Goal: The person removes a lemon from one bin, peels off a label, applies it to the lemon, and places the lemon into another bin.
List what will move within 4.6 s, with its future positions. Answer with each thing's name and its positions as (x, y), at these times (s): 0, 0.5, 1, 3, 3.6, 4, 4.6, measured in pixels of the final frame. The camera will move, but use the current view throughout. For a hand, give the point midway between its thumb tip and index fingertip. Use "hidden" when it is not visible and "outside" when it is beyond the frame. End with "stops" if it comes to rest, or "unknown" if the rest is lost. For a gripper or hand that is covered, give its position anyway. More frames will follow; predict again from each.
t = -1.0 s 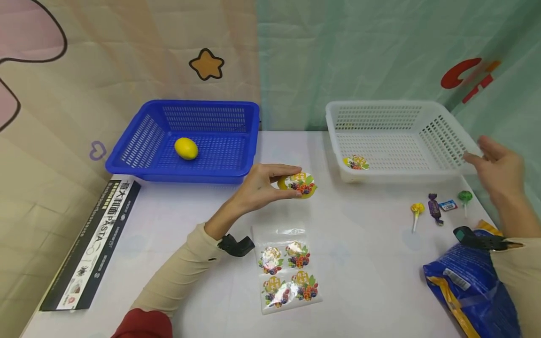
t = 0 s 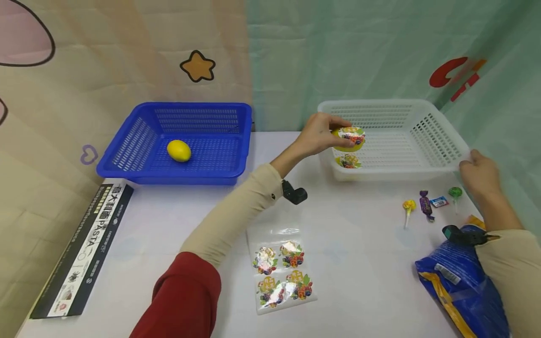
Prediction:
left hand: (353, 136) (355, 144) (355, 146) (310, 147) (241, 159) (193, 133) unknown
right hand: (476, 153) (474, 154) (472, 154) (469, 155) (471, 154) (449, 121) unknown

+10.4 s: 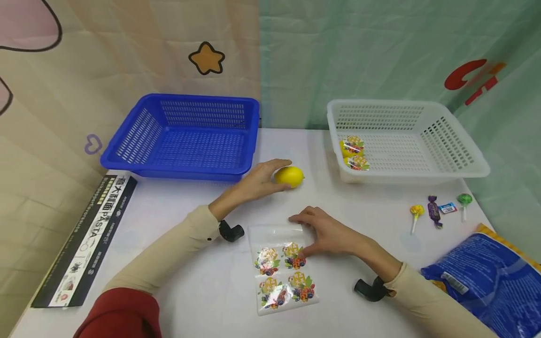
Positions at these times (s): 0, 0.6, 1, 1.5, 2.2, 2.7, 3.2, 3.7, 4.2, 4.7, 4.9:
sheet of fruit stickers: (283, 268) (291, 236) (292, 221) (296, 214) (299, 212) (290, 240) stops
colorful fruit label sticker: (267, 261) (277, 230) (278, 214) (281, 204) (289, 195) (284, 184) (284, 185) (283, 184) (289, 181) stops
left hand: (289, 174) (285, 200) (288, 193) (284, 192) (284, 188) (278, 179) (276, 179) (275, 178) (280, 174) stops
right hand: (292, 239) (307, 214) (305, 217) (308, 212) (310, 208) (303, 231) (309, 184) (283, 178) (279, 182) stops

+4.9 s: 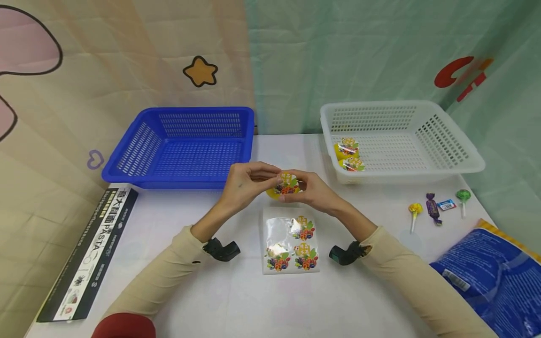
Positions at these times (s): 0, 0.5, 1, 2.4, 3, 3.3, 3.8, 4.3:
colorful fruit label sticker: (288, 185) (282, 195) (287, 196) (293, 187) (294, 185) (296, 191) (290, 188) (291, 189)
left hand: (279, 177) (282, 180) (284, 182) (292, 189) (293, 187) (296, 191) (291, 190) (291, 190)
right hand: (276, 187) (272, 196) (276, 192) (286, 183) (288, 181) (292, 188) (350, 179) (458, 139)

